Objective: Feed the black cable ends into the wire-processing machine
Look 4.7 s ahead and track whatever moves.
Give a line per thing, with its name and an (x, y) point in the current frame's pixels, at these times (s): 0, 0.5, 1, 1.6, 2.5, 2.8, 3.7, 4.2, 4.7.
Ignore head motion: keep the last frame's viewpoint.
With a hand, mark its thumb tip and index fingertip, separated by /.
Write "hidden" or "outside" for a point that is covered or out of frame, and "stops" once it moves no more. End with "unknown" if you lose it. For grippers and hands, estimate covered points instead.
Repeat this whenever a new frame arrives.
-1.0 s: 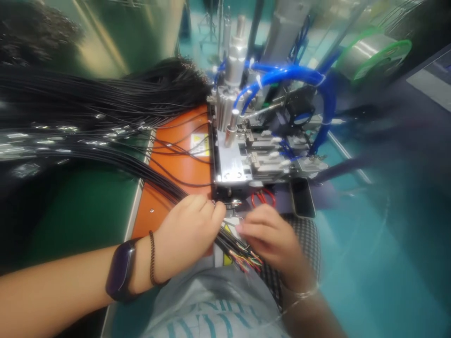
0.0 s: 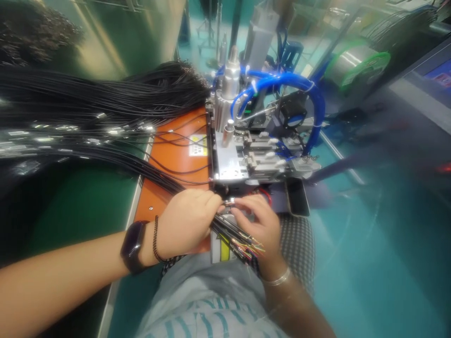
left hand: (217, 210)/(215, 211) (218, 210)/(214, 214) (217, 208)/(230, 199) (219, 208)/(232, 201) (221, 207)/(235, 201) (219, 206)/(220, 207) (209, 214)/(212, 213) (211, 211)/(216, 207) (218, 220)/(232, 205)
right hand: (234, 209)/(233, 204) (234, 208)/(228, 210) (237, 201)/(236, 206) (238, 200)/(238, 205) (236, 197)/(235, 199) (238, 195)/(236, 196) (241, 233)/(229, 232) (232, 214)/(225, 211) (238, 207)/(238, 205)

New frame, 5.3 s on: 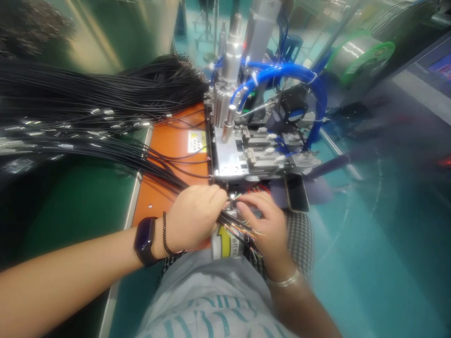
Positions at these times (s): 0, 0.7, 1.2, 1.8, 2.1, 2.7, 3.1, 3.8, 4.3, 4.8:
bundle of black cables with stripped ends: (166, 177) (170, 175) (173, 175) (175, 176) (176, 176) (174, 177) (169, 181) (161, 172) (162, 172) (162, 176)
left hand: (223, 205)/(218, 208) (221, 204)/(232, 196) (220, 203)/(234, 197) (216, 207)/(232, 198) (218, 208)/(234, 199) (215, 208)/(216, 208) (208, 218)/(211, 215) (206, 204)/(210, 204) (212, 199)/(213, 203) (225, 205)/(223, 201)
right hand: (239, 205)/(236, 205) (239, 197)/(239, 203) (238, 197)/(239, 202) (238, 197)/(237, 200) (237, 194)/(236, 199) (236, 192)/(237, 198) (240, 198)/(236, 201) (234, 227)/(226, 215) (234, 216)/(228, 207) (229, 202)/(222, 202)

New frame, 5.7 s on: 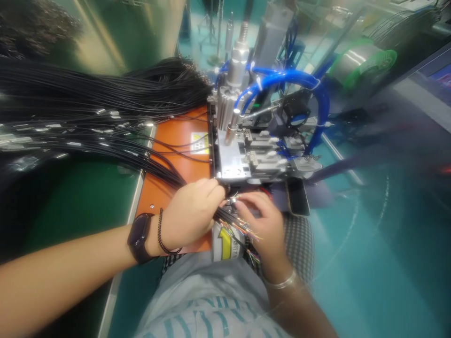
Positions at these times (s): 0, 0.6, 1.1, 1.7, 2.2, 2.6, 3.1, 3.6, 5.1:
bundle of black cables with stripped ends: (166, 175) (166, 175) (168, 178) (175, 177) (176, 178) (175, 178) (175, 178) (176, 177) (166, 171)
left hand: (218, 202)/(217, 206) (214, 203)/(215, 207) (216, 207)/(230, 200) (220, 206)/(228, 201) (220, 207)/(234, 200) (221, 208)/(235, 200) (221, 208)/(235, 200) (220, 210)/(237, 199) (207, 203)/(212, 203)
right hand: (237, 204)/(234, 204) (234, 206)/(231, 209) (237, 200)/(236, 204) (238, 200)/(239, 204) (241, 197)/(239, 196) (242, 201)/(241, 203) (243, 200)/(242, 203) (237, 196)/(237, 200) (233, 223)/(225, 216)

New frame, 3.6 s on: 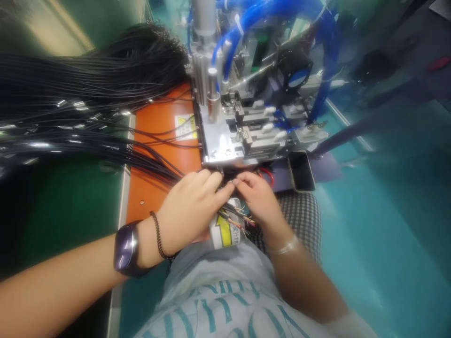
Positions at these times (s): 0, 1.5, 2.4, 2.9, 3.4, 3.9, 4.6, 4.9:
bundle of black cables with stripped ends: (159, 169) (146, 164) (138, 159) (134, 159) (145, 170) (145, 174) (149, 172) (150, 172)
left hand: (214, 199)/(232, 185) (200, 192)/(205, 192) (195, 185)/(198, 187) (198, 181)/(201, 182) (214, 190)/(218, 188) (214, 193)/(208, 198) (212, 196)/(219, 191) (207, 193)/(221, 182)
right hand: (232, 181)/(233, 185) (229, 210)/(218, 205) (236, 205)/(230, 198) (228, 198)/(220, 185) (230, 190)/(224, 186) (233, 190)/(232, 193) (229, 188)/(223, 192) (235, 186)/(233, 184)

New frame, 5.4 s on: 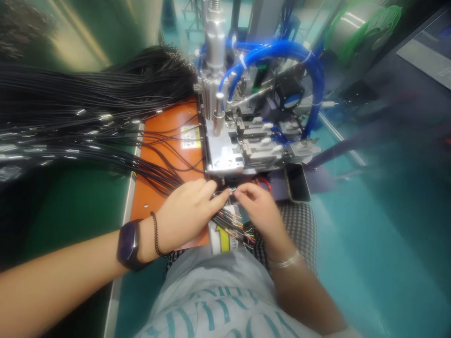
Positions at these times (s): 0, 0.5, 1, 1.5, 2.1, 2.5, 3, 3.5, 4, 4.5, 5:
bundle of black cables with stripped ends: (161, 178) (161, 178) (160, 178) (158, 178) (159, 188) (158, 186) (155, 182) (155, 182) (155, 167) (154, 165) (154, 172)
left hand: (208, 202)/(228, 192) (209, 202)/(229, 192) (209, 202)/(224, 194) (201, 203)/(206, 207) (207, 211)/(211, 207) (207, 209)/(213, 205) (202, 221)/(208, 212) (203, 226)/(208, 214) (191, 192)/(204, 194) (196, 191)/(200, 194) (208, 197)/(212, 198)
right hand: (235, 193)/(235, 197) (238, 190)/(235, 189) (236, 187)/(233, 188) (235, 189)/(235, 193) (234, 188)/(236, 192) (233, 187)/(235, 192) (237, 223)/(225, 220) (235, 221)/(225, 219) (231, 200)/(223, 199) (221, 202)/(215, 196) (225, 195)/(224, 192)

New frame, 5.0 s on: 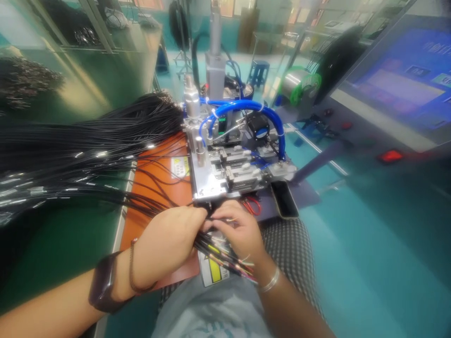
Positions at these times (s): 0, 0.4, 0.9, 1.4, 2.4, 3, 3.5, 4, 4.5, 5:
bundle of black cables with stripped ends: (146, 206) (145, 202) (141, 214) (137, 216) (142, 211) (142, 210) (142, 211) (144, 211) stops
left hand: (198, 225)/(202, 225) (194, 229)/(206, 220) (180, 255)/(185, 238) (176, 225)/(187, 223) (204, 227)/(209, 222) (202, 225)/(196, 231) (201, 227)/(203, 226) (201, 224)/(213, 216) (203, 226)/(215, 218) (202, 225)/(218, 217)
right hand: (213, 221)/(211, 219) (218, 220)/(220, 218) (209, 243)/(205, 234) (199, 236)/(202, 234) (223, 226)/(222, 234) (215, 237)/(211, 227) (216, 221)/(211, 227) (222, 218)/(223, 223) (224, 217)/(225, 222) (225, 212)/(224, 214)

